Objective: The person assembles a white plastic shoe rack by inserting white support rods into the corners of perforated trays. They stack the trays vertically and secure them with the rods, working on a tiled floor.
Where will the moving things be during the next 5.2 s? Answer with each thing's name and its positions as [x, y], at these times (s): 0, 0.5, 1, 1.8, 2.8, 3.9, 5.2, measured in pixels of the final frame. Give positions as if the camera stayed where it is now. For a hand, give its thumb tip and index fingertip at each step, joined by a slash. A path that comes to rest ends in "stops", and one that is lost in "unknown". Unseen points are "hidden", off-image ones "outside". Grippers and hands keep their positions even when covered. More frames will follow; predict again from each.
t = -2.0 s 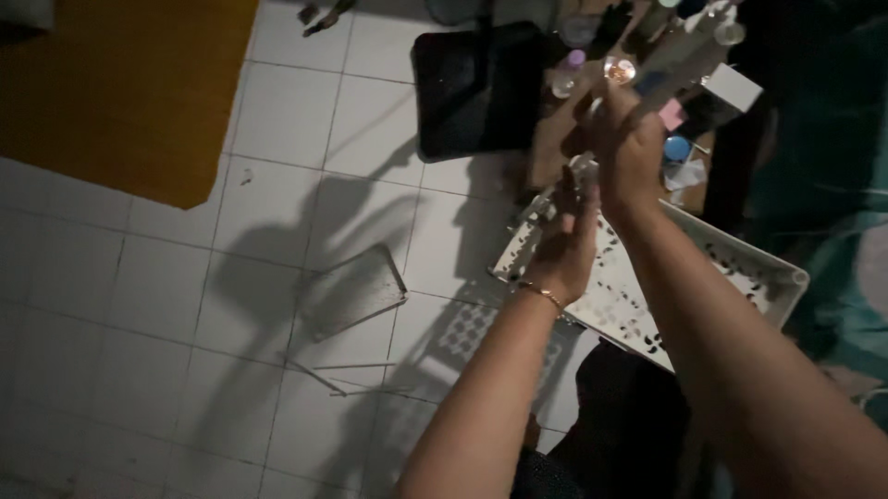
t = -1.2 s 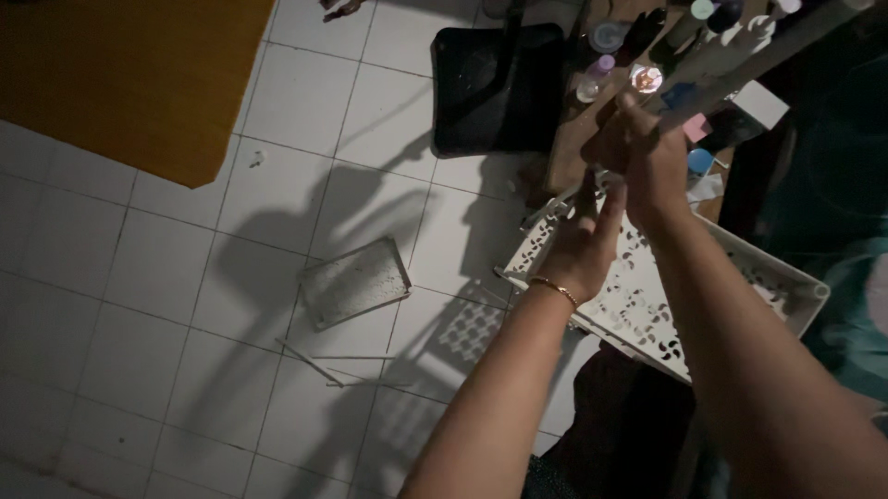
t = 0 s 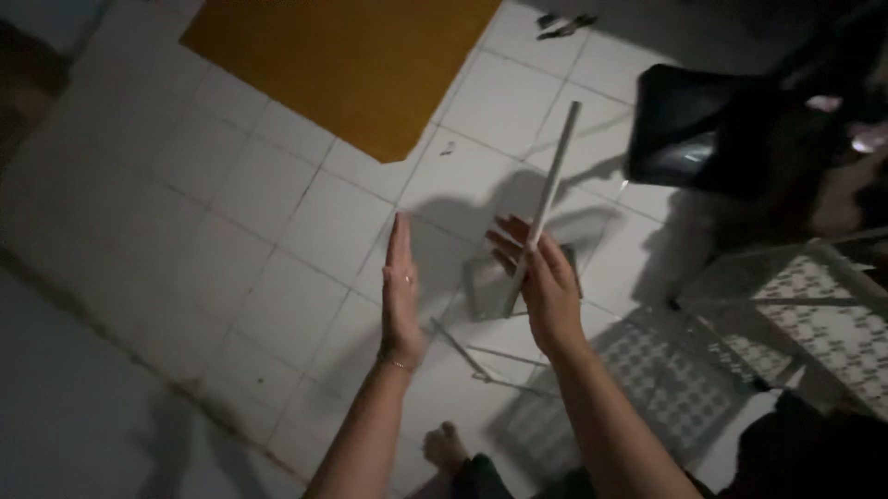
white plastic support rod: [544, 208] [467, 210] [472, 211] [461, 296] hidden hidden hidden
white perforated plastic tray: [832, 316] [832, 316] [832, 316] [832, 316] [832, 316] [881, 308] [777, 206]
white tiered plastic rack: [770, 333] [770, 333] [770, 333] [770, 333] [770, 333] [763, 329] [682, 248]
left hand: [385, 267]/[397, 213] [272, 218]/[310, 180] [338, 168]/[365, 154] [433, 231]/[447, 223] [721, 158]/[785, 114] outside [708, 19]/outside
right hand: [532, 241]/[514, 218] [453, 234]/[451, 216] [455, 230]/[455, 229] [457, 303]/[468, 305] outside outside [708, 196]/[698, 193]

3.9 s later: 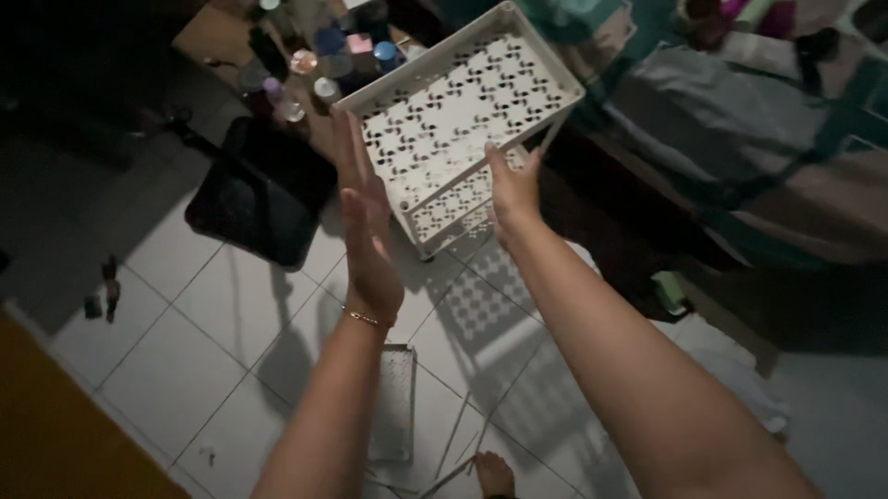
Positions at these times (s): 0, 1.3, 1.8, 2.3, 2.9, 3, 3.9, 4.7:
white perforated plastic tray: [458, 111] [317, 202] [177, 303] [44, 411] outside outside outside outside
white tiered plastic rack: [465, 194] [365, 260] [264, 332] [167, 411] [74, 474] [71, 472] outside outside
left hand: [346, 187]/[337, 107] outside outside outside outside outside outside outside
right hand: [489, 149]/[535, 146] [295, 294]/[292, 297] [178, 399]/[181, 398] outside/[60, 493] outside outside outside outside

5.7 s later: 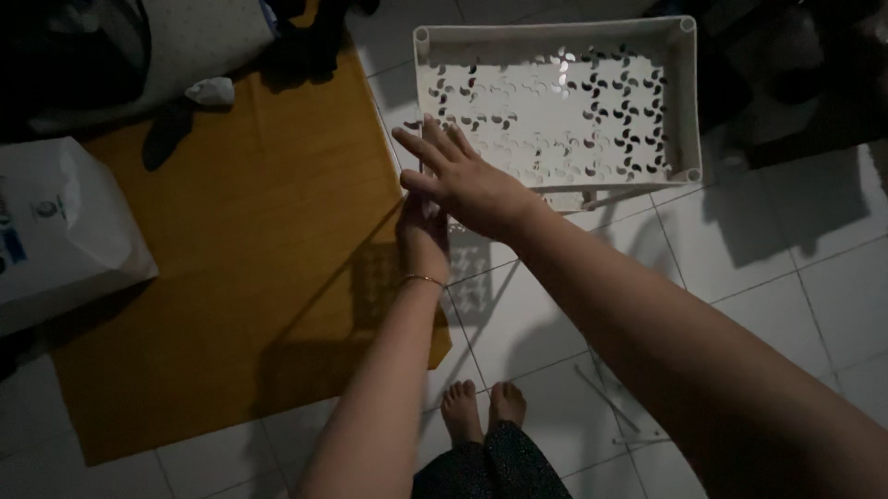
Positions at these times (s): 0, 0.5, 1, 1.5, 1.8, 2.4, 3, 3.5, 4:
white perforated plastic tray: [558, 108] [556, 116] [558, 110] [556, 116] [556, 117] [554, 106] [542, 117] [555, 126] [566, 131]
left hand: [409, 203]/[425, 180] [432, 211]/[430, 192] [390, 133]/[393, 78] [404, 74]/[433, 78] [418, 65]/[443, 74] [414, 41]/[447, 55] [405, 13]/[409, 39] [584, 46]/[569, 37] outside
right hand: [439, 195]/[414, 179] [440, 184]/[416, 176] [443, 71]/[439, 13] [402, 63]/[440, 49] [412, 59]/[435, 44] [408, 37]/[441, 22] outside [689, 35]/[691, 66] [748, 34]/[722, 75]

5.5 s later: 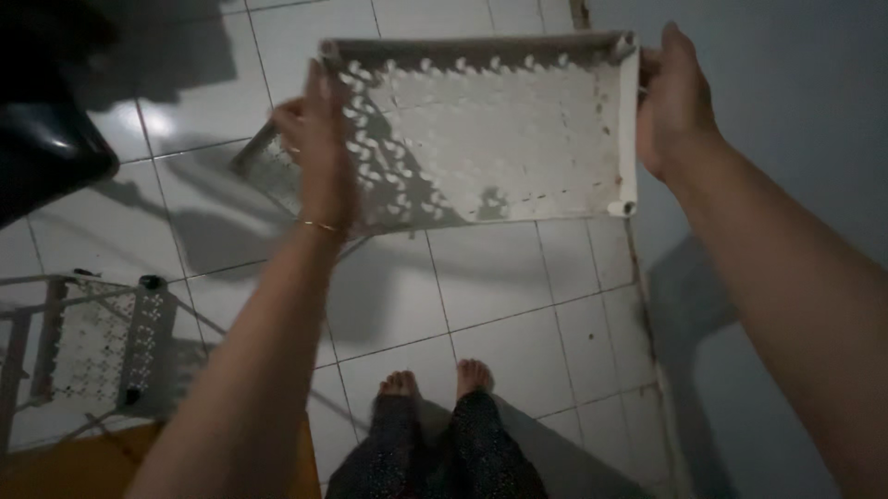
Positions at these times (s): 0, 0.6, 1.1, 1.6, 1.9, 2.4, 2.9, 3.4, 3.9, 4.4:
white perforated plastic tray: [479, 136] [484, 196] [497, 213] [525, 232] [663, 346] stops
white plastic support rod: hidden hidden hidden hidden hidden hidden [327, 137] [327, 137] [347, 119] [360, 102]
left hand: [312, 77]/[312, 90] [375, 180]/[378, 194] [420, 212]/[389, 198] [455, 227]/[437, 232] [475, 246]/[453, 207] [554, 231]/[519, 170] [214, 225]/[147, 144] [273, 172]/[232, 115] [373, 175]/[336, 136] [398, 197]/[359, 167]
right hand: [667, 33]/[619, 48] [618, 137]/[585, 142] [619, 165]/[584, 172] [624, 198]/[629, 196] [635, 194]/[629, 157] [678, 197]/[660, 133] [295, 96]/[291, 27] [332, 126]/[310, 109] [360, 113]/[374, 106] [385, 89]/[400, 71]

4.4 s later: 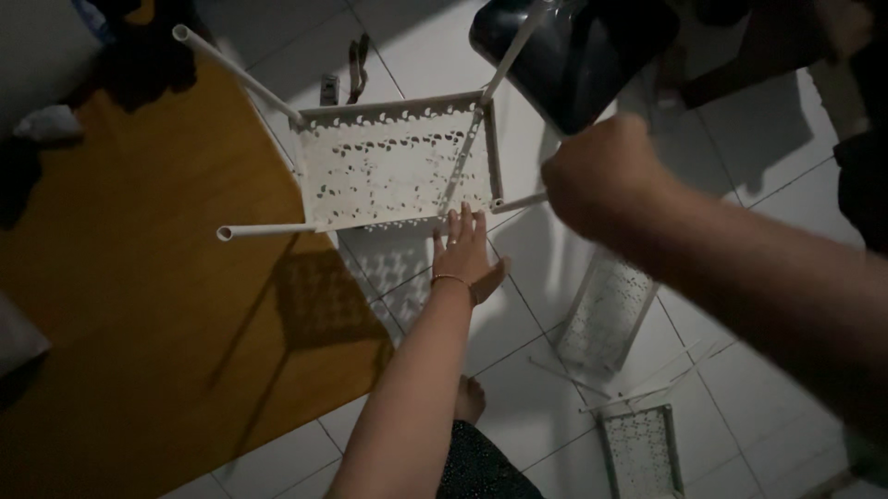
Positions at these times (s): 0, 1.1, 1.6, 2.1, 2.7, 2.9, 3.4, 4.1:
white plastic support rod: [548, 195] [555, 302] [562, 298] hidden hidden hidden hidden hidden
white plastic support rod: [513, 50] [513, 50] [513, 50] [513, 50] [513, 50] [514, 74] [527, 80] [545, 83]
left hand: [505, 261]/[478, 209] [539, 305]/[535, 265] [537, 300]/[537, 261] [568, 267]/[541, 181] [444, 152]/[409, 72] [429, 152]/[393, 82] [408, 151]/[378, 87] [416, 161]/[395, 96]
right hand: [584, 199]/[610, 192] [536, 347]/[552, 324] [547, 310]/[563, 302] [651, 174]/[630, 101] [528, 68]/[487, 46] [546, 72]/[531, 56] [564, 53]/[569, 52] [600, 58]/[591, 47]

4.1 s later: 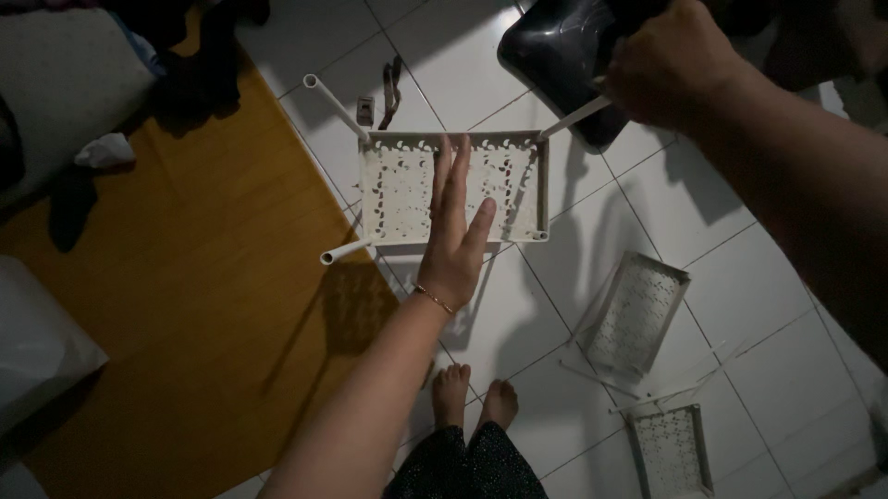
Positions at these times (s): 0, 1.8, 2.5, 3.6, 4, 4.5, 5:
white plastic support rod: [590, 108] [688, 92] [655, 411] hidden hidden hidden hidden
white plastic support rod: [347, 249] [347, 249] [347, 249] [347, 249] [347, 249] [347, 249] [365, 249]
left hand: [493, 200]/[465, 137] [606, 215]/[585, 145] [666, 346]/[655, 310] [629, 346]/[634, 298] [576, 290]/[555, 240] [326, 291]/[325, 267] [356, 271]/[341, 227]
right hand: [651, 90]/[641, 79] [735, 84]/[736, 81] [649, 418]/[645, 417] [675, 374]/[652, 358] [664, 260]/[633, 234] [326, 267]/[305, 211] [370, 264]/[345, 256]

